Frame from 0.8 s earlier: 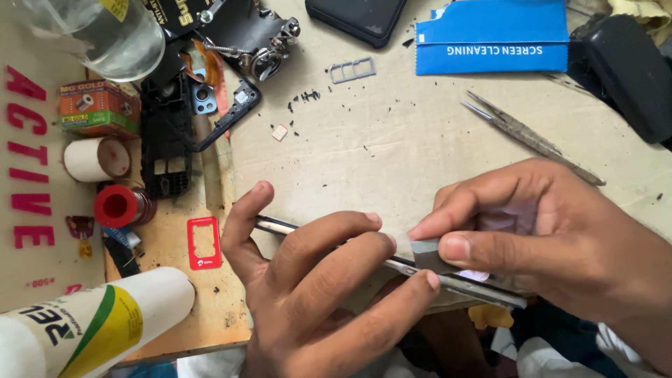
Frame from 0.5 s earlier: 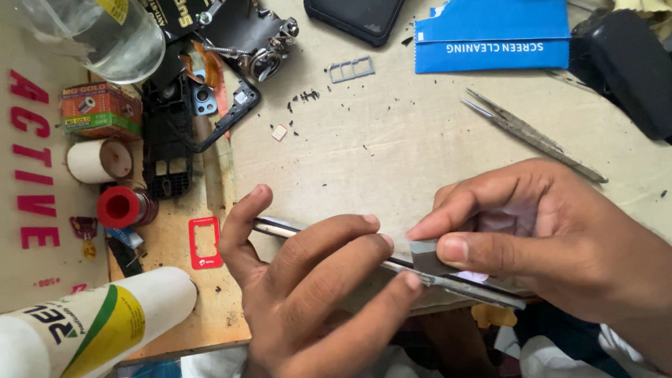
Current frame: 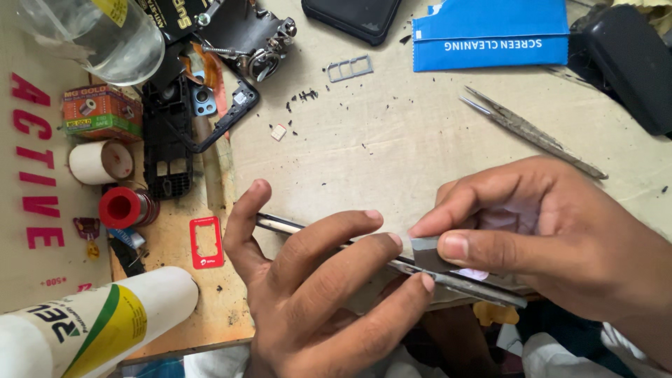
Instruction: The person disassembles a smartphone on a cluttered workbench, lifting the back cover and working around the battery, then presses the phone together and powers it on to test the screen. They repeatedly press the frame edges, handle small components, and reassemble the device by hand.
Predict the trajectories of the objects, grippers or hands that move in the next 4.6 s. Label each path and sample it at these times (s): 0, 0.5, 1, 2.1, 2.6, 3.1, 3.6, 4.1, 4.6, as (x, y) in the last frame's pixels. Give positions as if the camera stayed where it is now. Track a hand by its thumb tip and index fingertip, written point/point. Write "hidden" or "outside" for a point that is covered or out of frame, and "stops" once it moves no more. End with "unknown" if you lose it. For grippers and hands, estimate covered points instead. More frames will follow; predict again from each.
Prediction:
smartphone with exposed battery: (393, 260) (397, 260) (402, 258) (407, 277) (488, 229) (484, 236) (474, 233) (520, 166) (522, 224)
metal razor blade: (430, 253) (463, 160) stops
left hand: (430, 286)/(428, 290) (420, 284)/(419, 277) (433, 278)/(408, 273) (418, 303)/(399, 279) (473, 281)/(462, 244) (486, 287)/(470, 260) (479, 279)/(470, 253) (437, 217)/(451, 191) (478, 264)/(456, 179)
right hand: (452, 247)/(428, 242) (489, 240)/(473, 209) (438, 280)/(438, 260) (458, 307)/(458, 291) (579, 255)/(565, 224) (533, 278)/(529, 248) (501, 293)/(508, 250) (633, 143)/(614, 120) (584, 227)/(571, 186)

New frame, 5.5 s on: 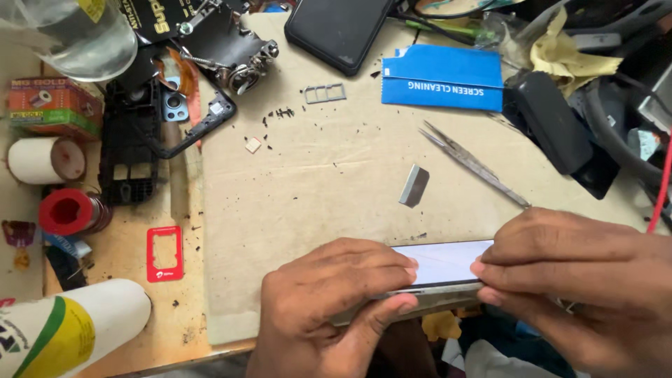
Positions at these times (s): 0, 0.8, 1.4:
smartphone with exposed battery: (433, 269) (468, 284) (511, 225)
left hand: (413, 300)/(407, 276) (440, 314)/(443, 275) (459, 334)/(449, 221)
right hand: (484, 291)/(480, 273) (535, 283)/(540, 238) (633, 126)/(562, 129)

